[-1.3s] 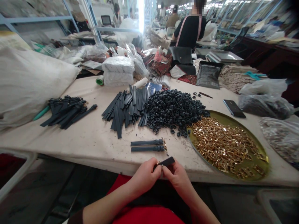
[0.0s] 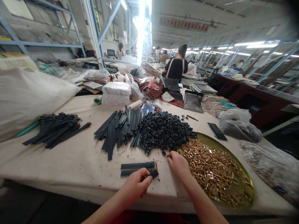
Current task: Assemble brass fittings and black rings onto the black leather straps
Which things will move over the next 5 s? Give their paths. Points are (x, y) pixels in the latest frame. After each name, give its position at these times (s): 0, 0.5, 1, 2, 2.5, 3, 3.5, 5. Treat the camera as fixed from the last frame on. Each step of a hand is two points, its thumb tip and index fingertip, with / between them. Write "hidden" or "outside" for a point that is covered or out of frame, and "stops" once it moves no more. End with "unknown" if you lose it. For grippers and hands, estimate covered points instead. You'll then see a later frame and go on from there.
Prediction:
black leather strap: (152, 175) (151, 176) (150, 177) (148, 189) (149, 193) (150, 195) (149, 206) (145, 175)
bunch of black straps with brass buckles: (137, 167) (137, 167) (137, 167) (137, 167) (137, 167) (137, 167) (137, 167) (132, 171)
brass buckle: hidden hidden hidden (162, 185) (162, 190) (163, 194) (162, 202) hidden
small black ring: (168, 156) (156, 173) (152, 176) (153, 188) (152, 194) (152, 195) (151, 206) hidden
left hand: (153, 177)/(150, 182) (152, 178)/(151, 184) (148, 182)/(152, 175) (149, 194)/(154, 188) (151, 199)/(152, 187) (150, 199)/(153, 186) (148, 210)/(149, 213) (142, 173)/(144, 167)
right hand: (168, 158)/(168, 160) (156, 173)/(158, 175) (155, 177)/(155, 176) (156, 183)/(158, 180) (155, 189)/(155, 192) (155, 196)/(154, 194) (155, 205)/(154, 204) (150, 169)/(148, 163)

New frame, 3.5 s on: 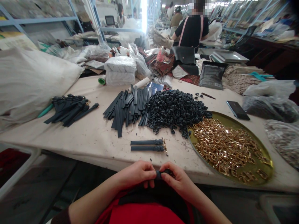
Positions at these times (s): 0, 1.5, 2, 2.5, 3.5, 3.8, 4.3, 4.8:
black leather strap: (157, 175) (153, 150) hidden hidden hidden hidden hidden hidden
bunch of black straps with brass buckles: (148, 145) (140, 146) (73, 109) (73, 115) hidden hidden hidden hidden
black leather strap: (120, 123) (120, 123) (120, 123) (109, 128) (142, 168) (154, 150) (157, 145) (160, 150)
small black ring: hidden hidden hidden hidden (160, 145) (163, 144) (164, 142) (167, 148)
left hand: (156, 178)/(157, 181) (150, 148)/(152, 143) (85, 118)/(83, 110) (112, 117)/(111, 117) (148, 161)/(154, 155) (152, 153)/(153, 159) (155, 148)/(155, 155) (158, 153)/(157, 160)
right hand: (163, 175)/(161, 174) (157, 145)/(156, 140) unknown

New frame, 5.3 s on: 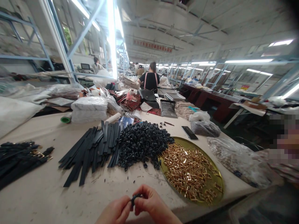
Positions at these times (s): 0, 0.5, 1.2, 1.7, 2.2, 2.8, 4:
black leather strap: (133, 201) (134, 198) (135, 195) (136, 188) (134, 195) (133, 201) (134, 203)
brass buckle: hidden hidden (156, 166) (147, 179) (131, 197) (129, 209) hidden
right hand: (133, 203)/(135, 198) (144, 187)/(143, 186) (158, 165)/(155, 161) (149, 176)/(150, 172) (134, 194)/(134, 193) (134, 203)/(133, 206) (142, 190)/(142, 198)

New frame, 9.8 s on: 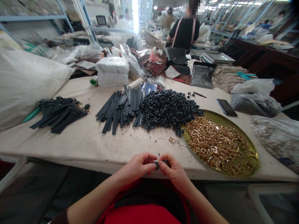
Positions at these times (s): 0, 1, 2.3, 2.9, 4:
black leather strap: (155, 164) (157, 163) (153, 155) (149, 145) (141, 142)
black leather strap: hidden hidden hidden (141, 132) (150, 165)
small black ring: (157, 165) (159, 163) (156, 156) (157, 147) hidden
left hand: (157, 167)/(160, 162) (157, 168)/(155, 177) (153, 158)/(150, 165) (136, 143)/(137, 144) (157, 155)/(160, 146)
right hand: (159, 162)/(160, 164) (161, 161)/(160, 163) (157, 155)/(153, 150) (164, 146)/(159, 145) (176, 133)/(177, 133)

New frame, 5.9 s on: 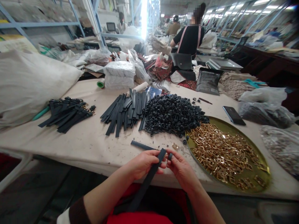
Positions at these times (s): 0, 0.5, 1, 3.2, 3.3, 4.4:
black leather strap: (149, 176) (164, 156) (162, 164) hidden (166, 153) (161, 165)
brass buckle: hidden hidden hidden hidden (161, 153) (163, 169)
small black ring: (170, 156) (167, 157) (164, 165) hidden hidden hidden
left hand: (162, 162)/(168, 158) (164, 157)/(164, 164) (164, 168)/(164, 172) unknown
right hand: (170, 155)/(167, 150) (168, 156)/(166, 153) (163, 165)/(162, 164) unknown

